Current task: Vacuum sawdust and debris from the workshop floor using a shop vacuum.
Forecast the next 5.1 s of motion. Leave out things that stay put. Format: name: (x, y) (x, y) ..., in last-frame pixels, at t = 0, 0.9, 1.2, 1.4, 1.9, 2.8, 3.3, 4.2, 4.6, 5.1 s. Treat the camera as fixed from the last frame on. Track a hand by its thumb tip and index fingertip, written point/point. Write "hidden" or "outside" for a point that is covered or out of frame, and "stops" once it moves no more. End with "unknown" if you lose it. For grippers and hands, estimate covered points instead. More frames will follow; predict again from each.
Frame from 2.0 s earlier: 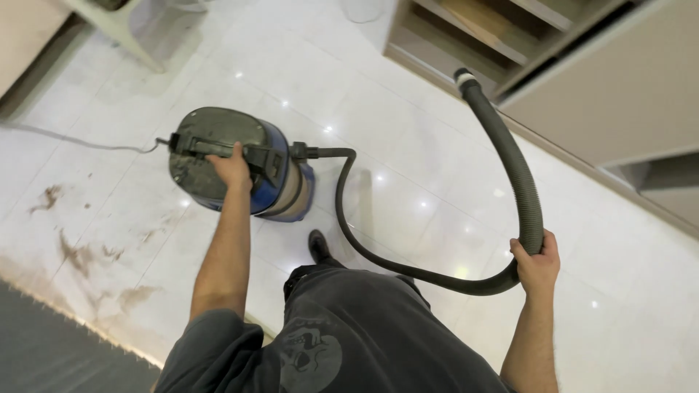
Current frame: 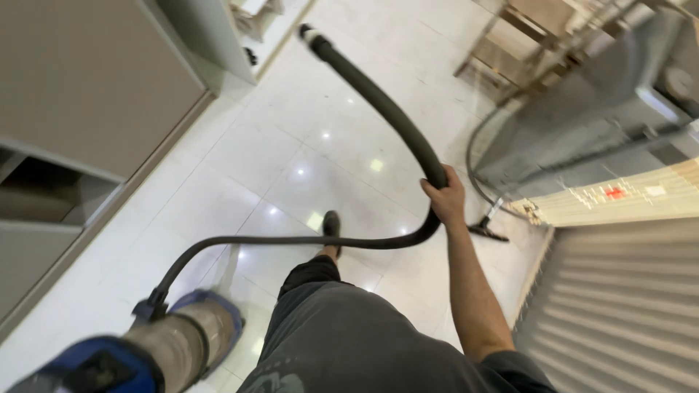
blue and steel shop vacuum: (147, 351) (234, 220) (266, 179) (279, 156) (312, 116) (324, 100) stops
black ribbed vacuum hose: (366, 242) (443, 68) (468, 7) outside outside outside outside (584, 13) (577, 37) (503, 43)
chrome wand with floor nozzle: (535, 175) (535, 175) (535, 175) (535, 175) (535, 175) (535, 175) (535, 175) (535, 175) (534, 191) (466, 201)
left hand: outside (218, 194)/(202, 225) (259, 144)/(249, 176) (278, 117)/(270, 147) (320, 70)/(317, 94) outside outside (685, 79)/outside (664, 92)/(672, 98) (575, 102)/(582, 107)
right hand: (423, 180)/(436, 165) (456, 7)/outside outside outside outside outside outside (608, 34)/(616, 52) (590, 60)/(592, 79) (489, 31)/(472, 32)

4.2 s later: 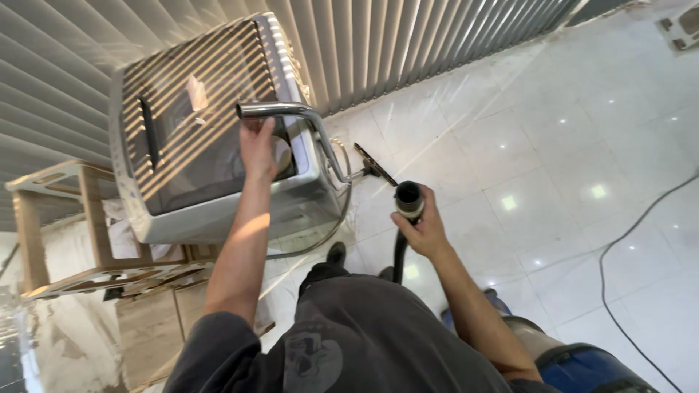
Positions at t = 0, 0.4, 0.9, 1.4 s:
black ribbed vacuum hose: (400, 257) (419, 236) (483, 289) outside
chrome wand with floor nozzle: (325, 142) (381, 133) (509, 178) (529, 257)
left hand: (273, 117)/(253, 106) (388, 116)/(379, 105) (583, 165)/(576, 156) (562, 297)/(569, 286)
right hand: (395, 214)/(413, 188) (440, 201)/(460, 181) (500, 314)/(527, 325) (500, 324)/(519, 348)

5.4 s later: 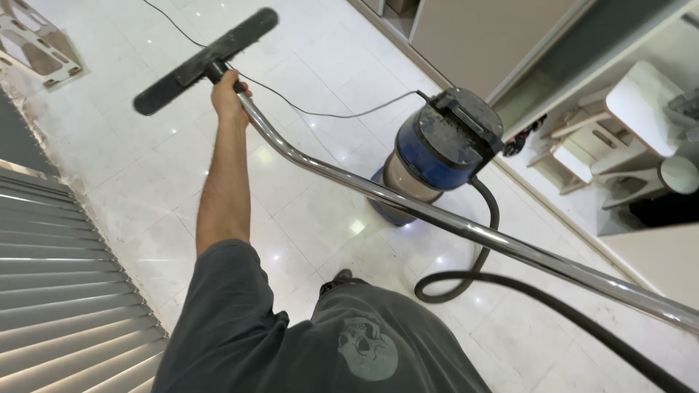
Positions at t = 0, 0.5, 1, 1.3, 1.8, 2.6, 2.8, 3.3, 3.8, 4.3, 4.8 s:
black ribbed vacuum hose: hidden (465, 280) (485, 302) (481, 331) (570, 379) (558, 333) (622, 360) (692, 369) (677, 329) (594, 267) (565, 252)
chrome wand with floor nozzle: (426, 213) (464, 228) (619, 317) (653, 379) outside (677, 382) outside outside outside outside outside
left hand: (236, 72)/(237, 78) (336, 38)/(331, 42) (593, 66)/(584, 59) (646, 158)/(637, 152) (591, 263)/(585, 258) (651, 239)/(639, 233) outside/(698, 275) outside outside/(691, 381) outside outside

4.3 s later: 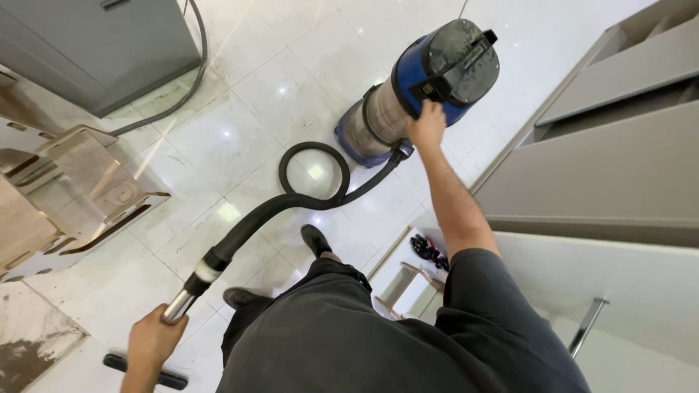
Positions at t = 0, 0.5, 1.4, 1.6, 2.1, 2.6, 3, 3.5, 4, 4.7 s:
blue and steel shop vacuum: (421, 93) (421, 93) (352, 168) (340, 181) hidden hidden hidden hidden hidden hidden
black ribbed vacuum hose: (300, 200) (315, 183) (279, 221) (254, 251) (196, 326) outside outside outside outside outside
chrome wand with floor nozzle: (164, 327) (168, 344) outside outside outside outside outside outside outside outside
left hand: (183, 318)/(174, 322) (175, 343)/(165, 351) (183, 372)/(169, 373) (178, 383)/(167, 379) outside/(140, 392) outside outside outside outside outside
right hand: (408, 119)/(425, 101) (430, 86)/(445, 68) unknown

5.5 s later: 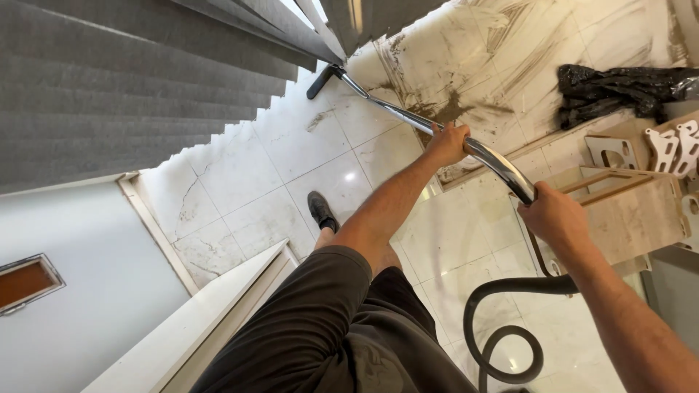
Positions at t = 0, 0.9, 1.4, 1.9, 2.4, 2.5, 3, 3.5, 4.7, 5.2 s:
black ribbed vacuum hose: (481, 295) (473, 357) (445, 313) (488, 371) (410, 278) (378, 249) (284, 222) (243, 198) (331, 242) (437, 259)
chrome wand with floor nozzle: (426, 126) (425, 197) (358, 160) (423, 194) (282, 166) (259, 168) (151, 193) (127, 189) (232, 233) (349, 198)
left hand: (471, 147)/(467, 142) (457, 245)/(462, 238) (397, 196)/(396, 185) (483, 233)/(484, 229) (338, 169)/(338, 166) (309, 167)/(308, 164) (197, 183)/(193, 179) (161, 170)/(162, 169) (273, 219)/(268, 217) (394, 195)/(401, 194)
right hand: (523, 205)/(535, 206) (497, 321)/(509, 316) (442, 251)/(448, 239) (555, 303)/(564, 305) (378, 194)/(388, 195) (345, 186)/(354, 182) (214, 180)/(221, 177) (173, 148)/(180, 145) (305, 224)/(310, 218) (473, 212)/(478, 199)

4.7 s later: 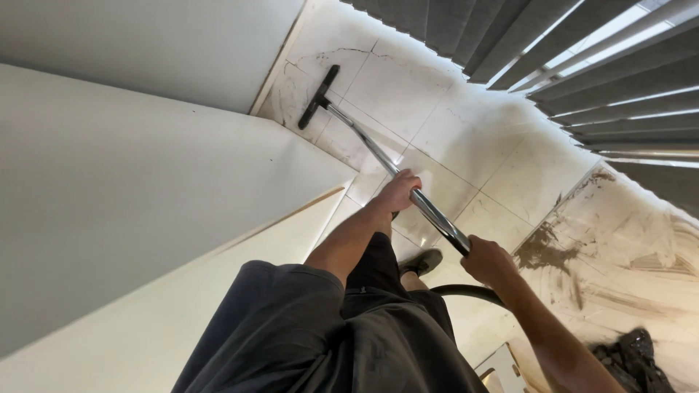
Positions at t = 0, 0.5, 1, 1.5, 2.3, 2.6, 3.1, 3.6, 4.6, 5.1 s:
black ribbed vacuum hose: (464, 290) (508, 392) (460, 327) (442, 314) outside outside outside outside outside outside
chrome wand with floor nozzle: (391, 169) (493, 268) (399, 187) (386, 192) (528, 389) (524, 339) (495, 255) (442, 388) (516, 289) outside
left hand: (417, 194)/(418, 190) (519, 307)/(524, 313) (422, 221)/(427, 217) (408, 220)/(413, 215) outside (513, 374)/(523, 381) (478, 281)/(483, 284) outside (472, 287)/(479, 291) outside
right hand: (466, 257)/(467, 252) outside (468, 290)/(472, 286) (453, 290)/(456, 283) outside outside (481, 377)/(486, 380) outside (441, 365)/(437, 369) outside

